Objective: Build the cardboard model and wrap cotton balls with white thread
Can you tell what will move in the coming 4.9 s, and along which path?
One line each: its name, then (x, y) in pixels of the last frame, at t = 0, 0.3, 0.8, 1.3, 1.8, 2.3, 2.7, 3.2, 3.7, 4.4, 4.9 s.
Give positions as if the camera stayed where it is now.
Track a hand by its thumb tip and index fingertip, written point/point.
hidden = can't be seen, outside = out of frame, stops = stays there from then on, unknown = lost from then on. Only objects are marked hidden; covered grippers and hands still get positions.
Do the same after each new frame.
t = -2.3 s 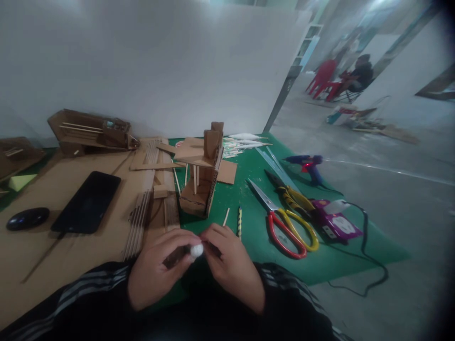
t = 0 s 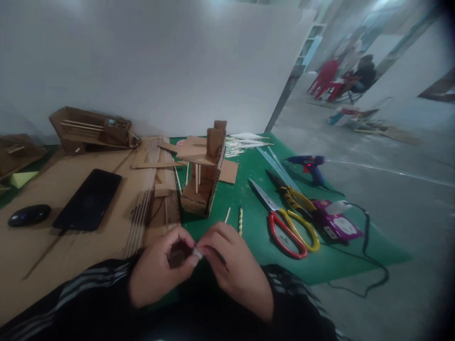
small white cotton ball: (198, 254) (199, 255) (198, 249) (191, 235) (189, 237) (198, 251) (200, 256) (198, 251) (191, 240) (187, 231) (194, 241)
white thread: hidden hidden hidden (194, 248) (195, 250) (211, 252) (203, 233) (204, 230) hidden hidden (202, 251)
left hand: (195, 254)/(193, 250) (193, 259)/(197, 248) (194, 251)/(204, 245) (185, 238)/(194, 231) (187, 239)/(197, 234) (196, 256)/(197, 250) (195, 261)/(201, 254) (196, 256)/(204, 253) (187, 242)/(184, 242) (184, 234)/(179, 232) (192, 243)/(195, 238)
right hand: (203, 245)/(197, 250) (202, 238)/(195, 240) (202, 243)/(191, 246) (195, 262)/(192, 263) (208, 270)/(193, 258) (209, 253)/(196, 254) (200, 235)/(191, 236) (200, 231)/(195, 235) (197, 235)/(194, 240) (191, 249)/(190, 259) (210, 254)/(208, 266)

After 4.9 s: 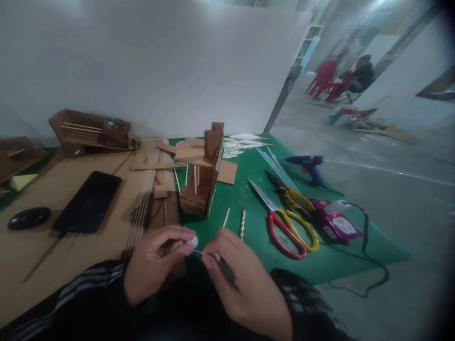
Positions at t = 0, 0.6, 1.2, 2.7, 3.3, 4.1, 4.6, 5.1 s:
small white cotton ball: (193, 242) (197, 251) (194, 249) (198, 253) (195, 249) (191, 240) stops
white thread: (200, 252) (206, 233) (202, 231) hidden (197, 240) hidden hidden (195, 254)
left hand: (191, 244)/(194, 239) (194, 257)/(199, 252) (191, 253)/(198, 244) (195, 254)/(194, 251) (194, 254)/(191, 247) (188, 243)/(196, 237) (186, 238)/(184, 232) (189, 241)/(192, 237)
right hand: (208, 255)/(206, 267) (199, 234)/(194, 238) (197, 229)/(194, 233) (205, 241)/(195, 250) (202, 234)/(195, 238) (199, 235)/(191, 239) (192, 253)/(187, 257) (204, 266)/(193, 266)

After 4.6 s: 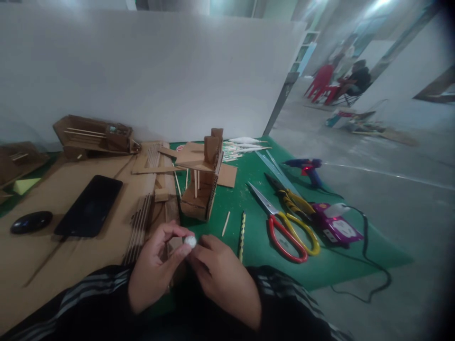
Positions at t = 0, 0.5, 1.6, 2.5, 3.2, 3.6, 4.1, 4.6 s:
small white cotton ball: (191, 242) (193, 242) (200, 265) (185, 236) (197, 258) (199, 266) (201, 277) (204, 263)
left hand: (187, 242)/(185, 235) (190, 245)/(193, 241) (198, 269)/(205, 252) (184, 240)/(183, 230) (198, 264)/(200, 251) (195, 270)/(190, 258) (198, 282)/(207, 269) (200, 269)/(207, 257)
right hand: (192, 256)/(187, 261) (205, 270)/(194, 270) (193, 233)/(189, 236) (196, 257)/(192, 269) (201, 261)/(199, 272) (193, 235)/(189, 237) (189, 230)/(187, 239) (193, 236)/(191, 251)

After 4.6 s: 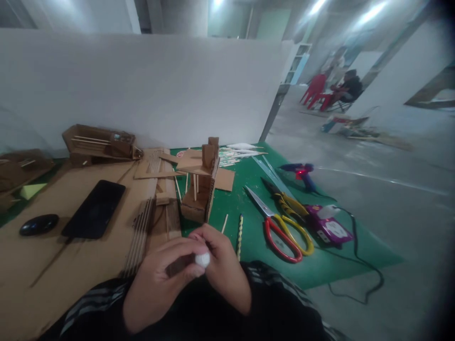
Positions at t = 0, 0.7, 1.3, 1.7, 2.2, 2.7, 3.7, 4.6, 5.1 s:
small white cotton ball: (203, 259) (190, 250) (205, 270) (187, 245) (186, 241) (204, 269) (204, 253) (204, 253) (203, 256)
white thread: hidden (205, 257) (217, 256) (205, 259) (195, 272) (214, 274) hidden hidden hidden
left hand: (199, 264)/(206, 253) (191, 253)/(193, 251) (206, 271)/(217, 274) (190, 247)/(191, 241) (185, 240)/(186, 235) (203, 272)/(203, 262) (198, 254)/(200, 243) (200, 250)/(203, 246) (202, 254)/(199, 254)
right hand: (193, 235)/(191, 248) (217, 261)/(216, 278) (205, 251)/(203, 262) (222, 259)/(217, 270) (202, 294)/(203, 308) (224, 263)/(215, 277) (207, 240)/(203, 249) (206, 238)/(204, 246) (205, 240)/(201, 245)

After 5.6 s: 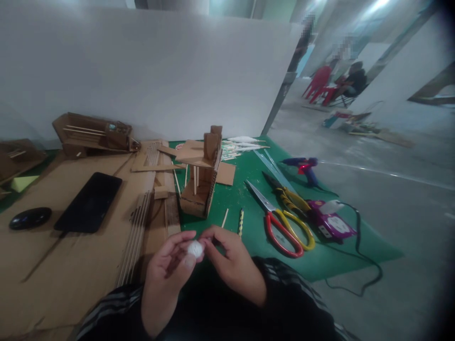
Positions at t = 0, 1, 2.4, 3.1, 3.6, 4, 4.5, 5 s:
small white cotton ball: (196, 249) (192, 243) (205, 258) (200, 255) (188, 252) (186, 247) (195, 247) (202, 253)
white thread: hidden (204, 248) (201, 244) (202, 239) (193, 243) (196, 248) (197, 261) (208, 265)
left hand: (193, 250)/(192, 237) (191, 240)/(193, 236) (199, 259)/(194, 255) (202, 257)/(199, 251) (186, 256)/(183, 248) (187, 248)/(181, 242) (192, 246)/(194, 243) (200, 254)/(201, 250)
right hand: (201, 238)/(198, 247) (218, 254)/(209, 252) (193, 228)/(190, 229) (197, 225)/(195, 227) (194, 235)/(194, 243) (199, 250)/(195, 256) (203, 266)/(196, 270) (216, 268)/(212, 275)

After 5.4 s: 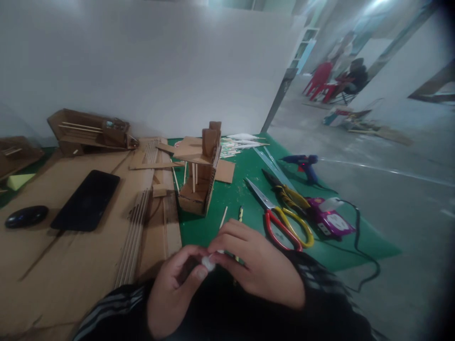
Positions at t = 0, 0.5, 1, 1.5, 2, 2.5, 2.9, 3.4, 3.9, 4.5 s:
small white cotton ball: (208, 263) (199, 257) (197, 260) (192, 255) (188, 247) (206, 260) (209, 262) (203, 260) (196, 250) (203, 253)
white thread: (220, 252) (203, 251) (203, 246) (201, 257) (200, 267) (215, 273) (208, 263) (200, 252) (205, 260) (210, 270)
left hand: (206, 261)/(211, 258) (199, 259)/(201, 249) (197, 260)/(197, 248) (196, 256)/(197, 246) (191, 252)/(187, 240) (208, 265)/(211, 254) (206, 267)/(212, 257) (199, 266)/(195, 262) (193, 255)/(194, 243) (199, 258)/(201, 246)
right hand: (213, 254)/(208, 258) (208, 253)/(204, 255) (205, 242)/(201, 243) (202, 253)/(189, 252) (202, 283)/(205, 292) (220, 279)/(226, 296) (205, 249)/(208, 259) (198, 242)/(201, 250) (201, 247)/(203, 253) (214, 279)/(218, 286)

